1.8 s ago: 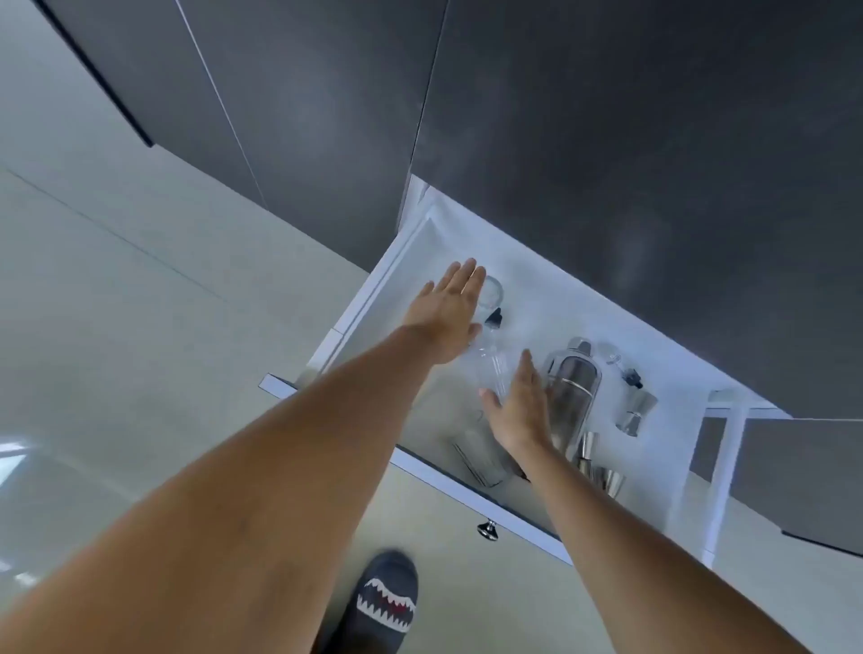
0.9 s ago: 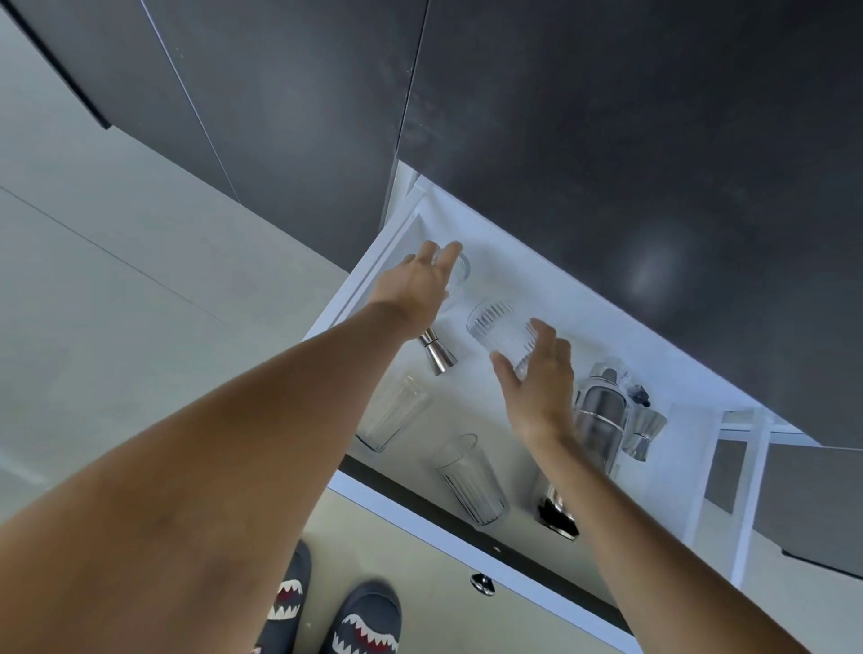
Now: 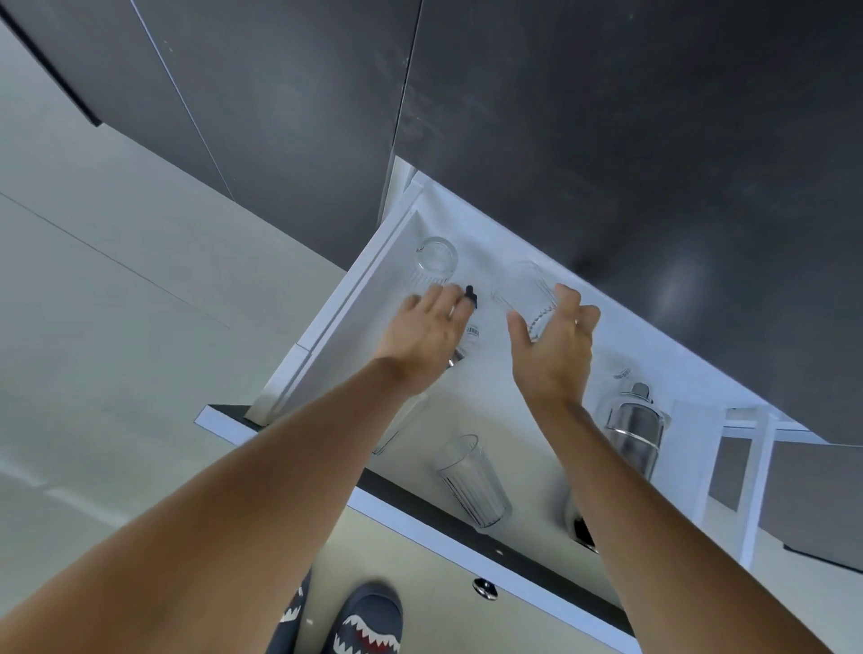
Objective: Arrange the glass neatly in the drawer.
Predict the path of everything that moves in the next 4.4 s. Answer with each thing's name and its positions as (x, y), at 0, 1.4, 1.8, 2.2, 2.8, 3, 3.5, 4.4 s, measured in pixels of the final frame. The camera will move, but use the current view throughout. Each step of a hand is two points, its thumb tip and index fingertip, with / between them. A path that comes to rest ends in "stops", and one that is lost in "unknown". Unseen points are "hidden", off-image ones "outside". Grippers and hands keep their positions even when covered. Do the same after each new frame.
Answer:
ribbed clear glass: (529, 294) (490, 285) stops
ribbed clear glass: (398, 425) (403, 398) (400, 360) (411, 330) (409, 322) (412, 311) (420, 295) (419, 297)
ribbed clear glass with sticker: (473, 481) (473, 481) (482, 458) (519, 403) (464, 343) (459, 350) (451, 332) (469, 323)
steel cocktail shaker: (624, 452) (624, 452) (624, 452) (624, 452) (624, 452) (624, 452) (624, 452) (616, 469)
dropper bottle with black cap: (469, 310) hidden (505, 393) stops
steel jigger: (456, 356) (456, 356) (456, 356) (456, 356) (456, 356) (456, 356) (456, 356) (481, 436)
left hand: (440, 330)/(467, 296) (390, 429)/(370, 346) (390, 394)/(381, 335) (400, 357)/(391, 310) (409, 344)/(400, 297) (412, 336)/(402, 287) (419, 321)/(415, 272) (442, 425)/(447, 388)
right hand: (514, 312)/(557, 290) (477, 326)/(506, 288) (463, 497)/(498, 434) (491, 430)/(528, 377) (470, 371)/(492, 329) (472, 372)/(481, 331) (451, 352)/(465, 307) (580, 410)/(583, 385)

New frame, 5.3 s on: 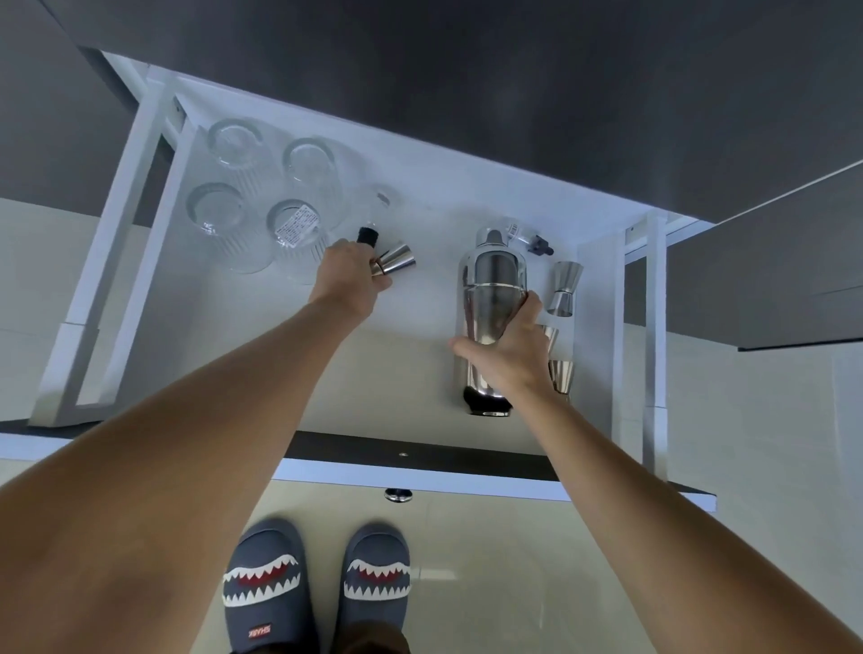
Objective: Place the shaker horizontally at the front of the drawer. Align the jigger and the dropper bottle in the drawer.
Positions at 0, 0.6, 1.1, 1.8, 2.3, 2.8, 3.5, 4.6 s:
steel cocktail shaker: (492, 324) (422, 388) (303, 418) (303, 384) stops
dropper bottle with black cap: (374, 221) (347, 215) (347, 215) (347, 215) (379, 203) (391, 234) (384, 207) (381, 212)
dropper bottle with black cap: (527, 239) (527, 239) (527, 239) (527, 239) (521, 237) (485, 247) (423, 226) (417, 221)
steel jigger: (391, 262) (380, 238) (380, 238) (380, 238) (380, 238) (380, 238) (380, 238) (446, 331)
steel jigger: (547, 340) (547, 340) (547, 340) (547, 340) (547, 340) (547, 340) (547, 340) (503, 332)
left hand: (385, 278)/(369, 274) (413, 402)/(433, 331) (268, 420)/(275, 375) (335, 261)/(346, 240) (368, 245)/(377, 215) (371, 261)/(378, 224) (367, 208)/(373, 184) (435, 349)/(425, 323)
right hand: (453, 340)/(515, 298) (429, 417)/(443, 348) (366, 390)/(386, 355) (467, 294)/(467, 292) (533, 260)/(540, 238) (493, 260)/(494, 254) (423, 233)/(426, 229) (472, 359)/(497, 358)

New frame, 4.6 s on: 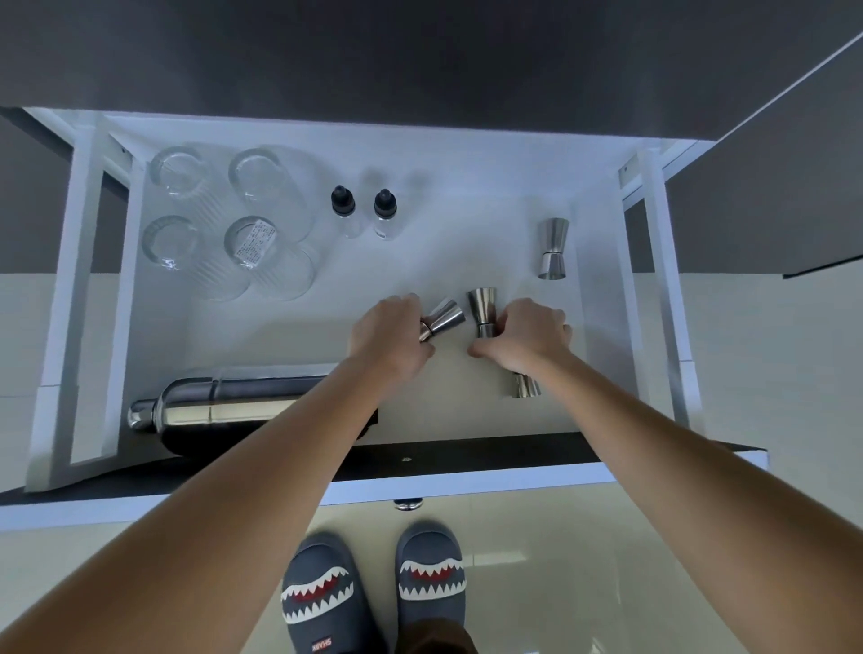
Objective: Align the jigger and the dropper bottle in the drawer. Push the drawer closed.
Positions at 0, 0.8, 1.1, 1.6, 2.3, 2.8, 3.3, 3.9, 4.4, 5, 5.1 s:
steel jigger: (440, 321) (435, 240) (439, 211) (439, 203) (439, 203) (439, 203) (439, 203) (439, 203) (439, 203) hidden hidden
steel jigger: (484, 313) (491, 233) (484, 215) (483, 207) (483, 207) (483, 207) (483, 207) (483, 207) (483, 207) hidden hidden
steel jigger: (553, 248) (553, 248) (548, 249) (542, 250) (564, 269) (490, 264) (480, 251) (478, 253) (478, 253) hidden hidden
steel jigger: (526, 384) (526, 384) (526, 384) (526, 384) (579, 332) (458, 253) (451, 248) (374, 177) (374, 177) hidden hidden
white drawer with dark front: (378, 313) (378, 313) (378, 313) (378, 313) (378, 313) (378, 313) (378, 313) (402, 316) (391, 272) (385, 211) (386, 204)
left hand: (430, 342)/(416, 317) (440, 254)/(430, 245) (433, 221)/(423, 218) (483, 304)/(477, 291) (529, 347)/(533, 321) (445, 269)/(429, 256) (445, 272)/(421, 243) (304, 474)/(269, 415) (328, 405)/(269, 331) (326, 246)/(253, 175) (328, 227)/(245, 160)
right hand: (473, 345)/(500, 338) (477, 244)/(487, 231) (464, 230)/(481, 217) (532, 265)/(526, 228) (563, 272)/(567, 254) (473, 274)/(488, 269) (472, 270)/(487, 251) (473, 473)/(508, 409) (468, 399)/(511, 333) (461, 253)/(514, 192) (460, 236)/(517, 175)

